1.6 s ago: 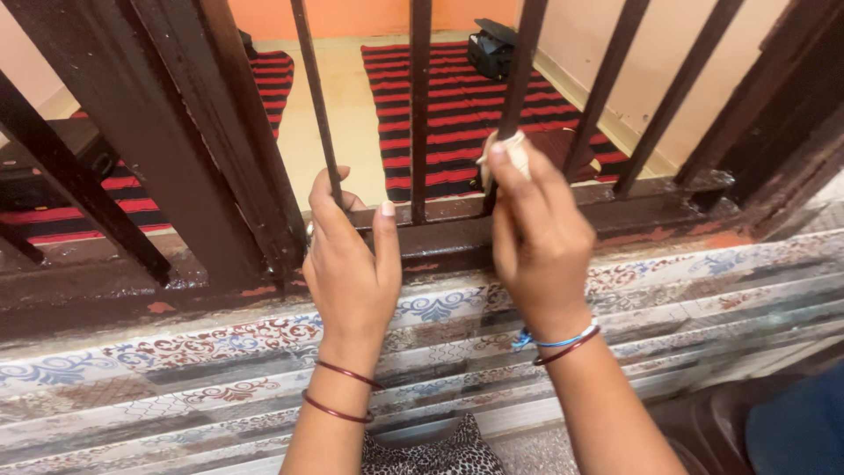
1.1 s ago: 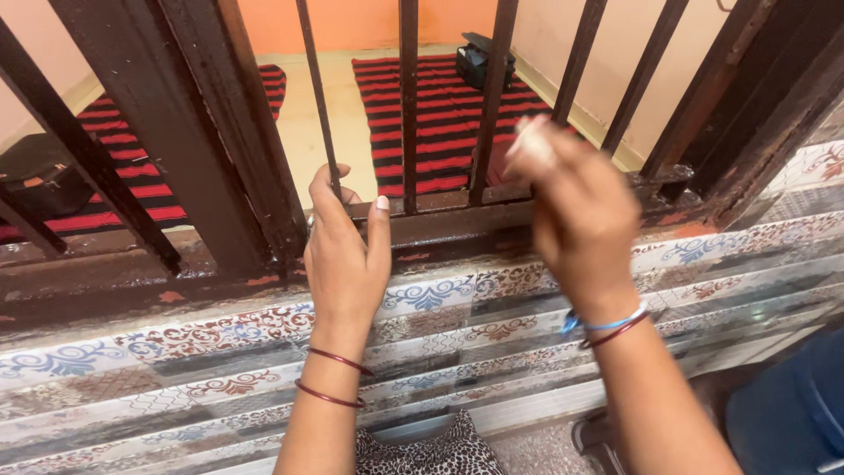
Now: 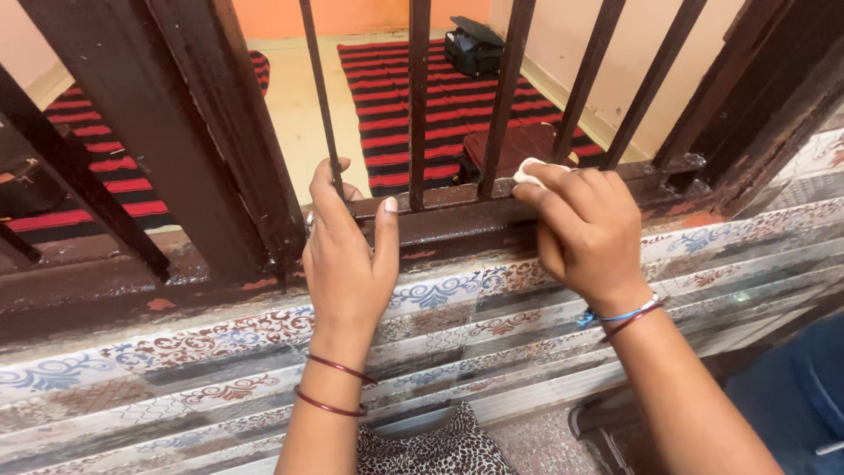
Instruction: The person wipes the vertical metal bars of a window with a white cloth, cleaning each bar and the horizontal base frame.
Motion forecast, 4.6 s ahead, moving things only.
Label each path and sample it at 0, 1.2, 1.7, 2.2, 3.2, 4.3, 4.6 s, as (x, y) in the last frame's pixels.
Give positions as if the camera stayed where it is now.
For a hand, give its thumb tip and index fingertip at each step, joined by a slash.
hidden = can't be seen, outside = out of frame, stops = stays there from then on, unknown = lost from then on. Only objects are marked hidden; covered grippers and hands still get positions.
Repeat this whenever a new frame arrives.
white cloth: (530, 170) (630, 126) (733, 97) (737, 53) (558, 113) (503, 200) (432, 127)
right hand: (547, 211)/(524, 186) (617, 125)/(629, 125) (731, 122)/(744, 91) (724, 90)/(741, 75) (552, 143)/(575, 71) (488, 202)/(518, 147) (433, 141)/(423, 81)

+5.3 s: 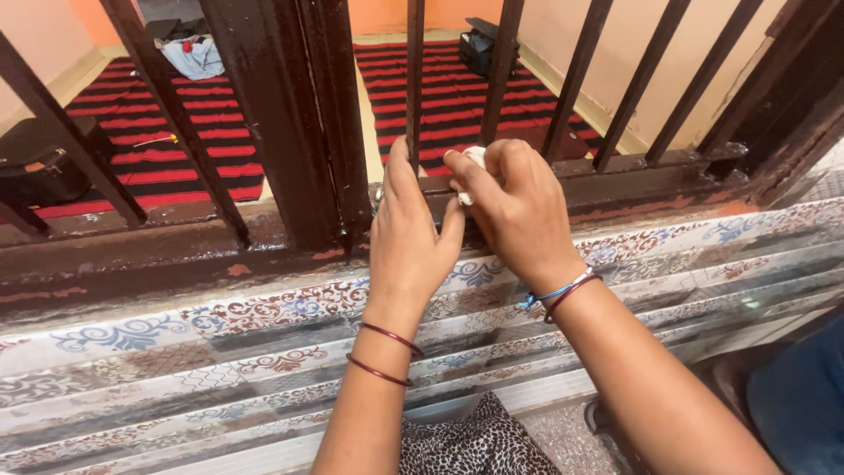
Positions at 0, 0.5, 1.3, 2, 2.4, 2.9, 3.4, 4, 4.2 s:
white cloth: (472, 160) (410, 34) (430, 173) (485, 180) (503, 167) (589, 141) (555, 157) (615, 186) (630, 154)
right hand: (463, 189)/(449, 156) (421, 77)/(418, 51) (441, 205)/(432, 176) (497, 207)/(491, 181) (516, 199)/(511, 174) (604, 186)/(598, 146) (585, 177)/(562, 146) (662, 216)/(631, 182) (663, 176)/(638, 140)

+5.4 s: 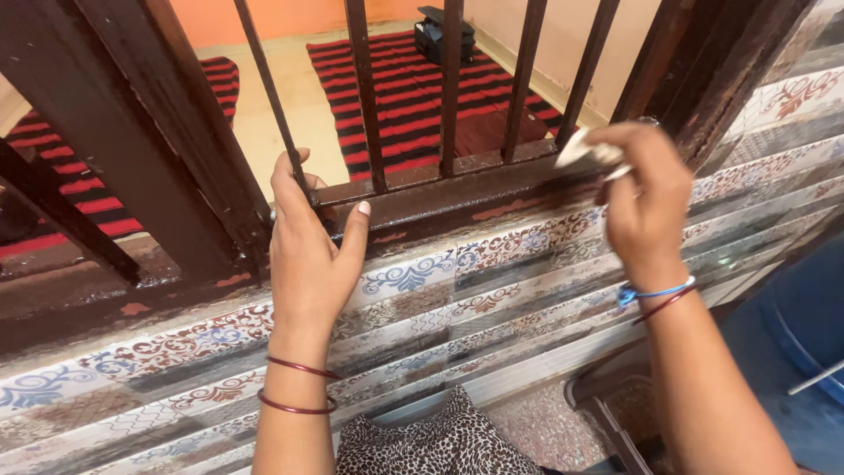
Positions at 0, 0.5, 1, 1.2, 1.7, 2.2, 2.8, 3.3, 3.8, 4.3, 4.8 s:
white cloth: (587, 150) (582, 136) (582, 149) (609, 146) (629, 132) (632, 147) (585, 30) (579, 104) (613, 110) (540, 36) (508, 141)
right hand: (633, 172)/(593, 139) (601, 147)/(586, 123) (603, 180)/(577, 139) (631, 168)/(608, 135) (641, 141)/(627, 115) (651, 171)/(636, 125) (616, 52)/(598, 8) (568, 141)/(553, 105) (599, 149)/(580, 101) (523, 94)/(501, 51) (505, 178)/(480, 140)

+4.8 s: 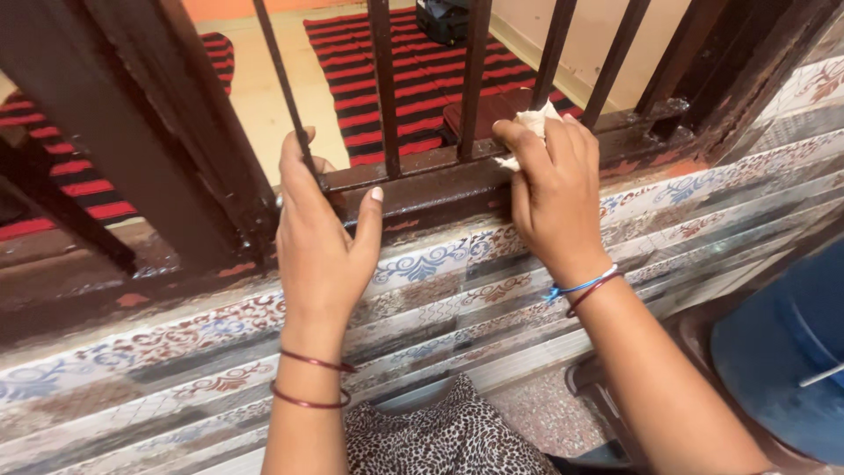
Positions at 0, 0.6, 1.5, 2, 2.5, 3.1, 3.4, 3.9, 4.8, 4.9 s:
white cloth: (530, 127) (485, 28) (473, 159) (368, 67) (382, 159) (284, 138) (282, 131) (329, 169) (580, 112) (578, 119)
left hand: (373, 194)/(293, 129) (372, 198)/(291, 134) (374, 199)/(291, 135) (373, 196)/(291, 138) (378, 203)/(290, 137) (373, 198)/(316, 145) (382, 193)/(343, 156) (375, 198)/(289, 137) stops
right hand: (525, 166)/(501, 126) (485, 94)/(447, 22) (485, 190)/(459, 136) (386, 106)/(367, 86) (384, 178)/(371, 162) (315, 189)/(294, 158) (295, 179)/(268, 142) (351, 203)/(328, 179) (589, 137)/(582, 127) (583, 142)/(574, 133)

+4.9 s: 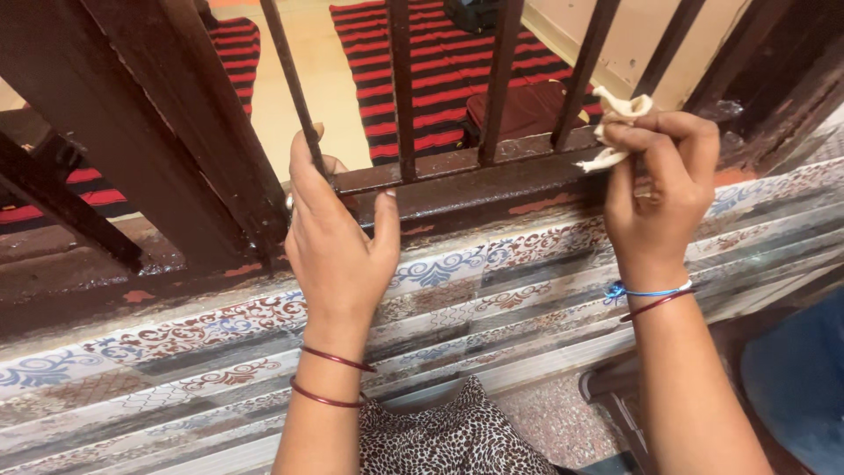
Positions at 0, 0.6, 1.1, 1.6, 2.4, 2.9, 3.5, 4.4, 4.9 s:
white cloth: (620, 121) (489, 271) (414, 70) (423, 59) (410, 106) (419, 37) (429, 149) (448, 193) (541, 85)
left hand: (384, 195)/(303, 129) (490, 306)/(514, 254) (390, 93)/(409, 37) (403, 90)/(419, 36) (386, 121)/(382, 81) (393, 78)/(406, 12) (393, 173)/(419, 118) (420, 208)/(431, 181) (509, 106)/(525, 68)
right hand: (624, 147)/(615, 137) (508, 292)/(505, 266) (509, 383)/(505, 354) (550, 313)/(566, 262) (531, 85)/(557, 87) (527, 88)/(552, 90) (525, 95)/(553, 91) (522, 94)/(549, 90) (522, 113)/(544, 89)

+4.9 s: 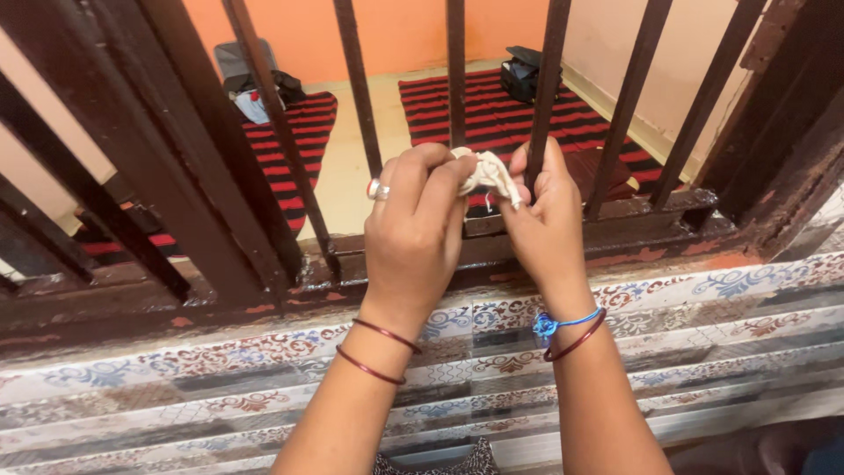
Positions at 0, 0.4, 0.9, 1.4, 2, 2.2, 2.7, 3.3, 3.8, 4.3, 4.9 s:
white cloth: (484, 173) (485, 198) (498, 224) (590, 150) (557, 185) (521, 221) (379, 260) (371, 239) (425, 238) (420, 207) (487, 244)
left hand: (462, 187)/(466, 161) (464, 219)/(472, 197) (479, 234)/(487, 215) (552, 149)/(566, 126) (532, 209)/(540, 192) (491, 246)/(498, 227) (360, 240)/(362, 216) (350, 259)/(364, 224) (410, 264)/(419, 232) (426, 250)/(433, 225) (466, 272)/(480, 242)
right hand: (496, 186)/(511, 168) (489, 177)/(509, 166) (517, 169)/(514, 162) (491, 181)/(504, 157) (504, 223)/(522, 169) (501, 242)/(518, 162) (493, 212)/(518, 150) (497, 206)/(519, 152) (535, 199)/(550, 142) (566, 156)/(585, 139) (564, 173)/(589, 157)

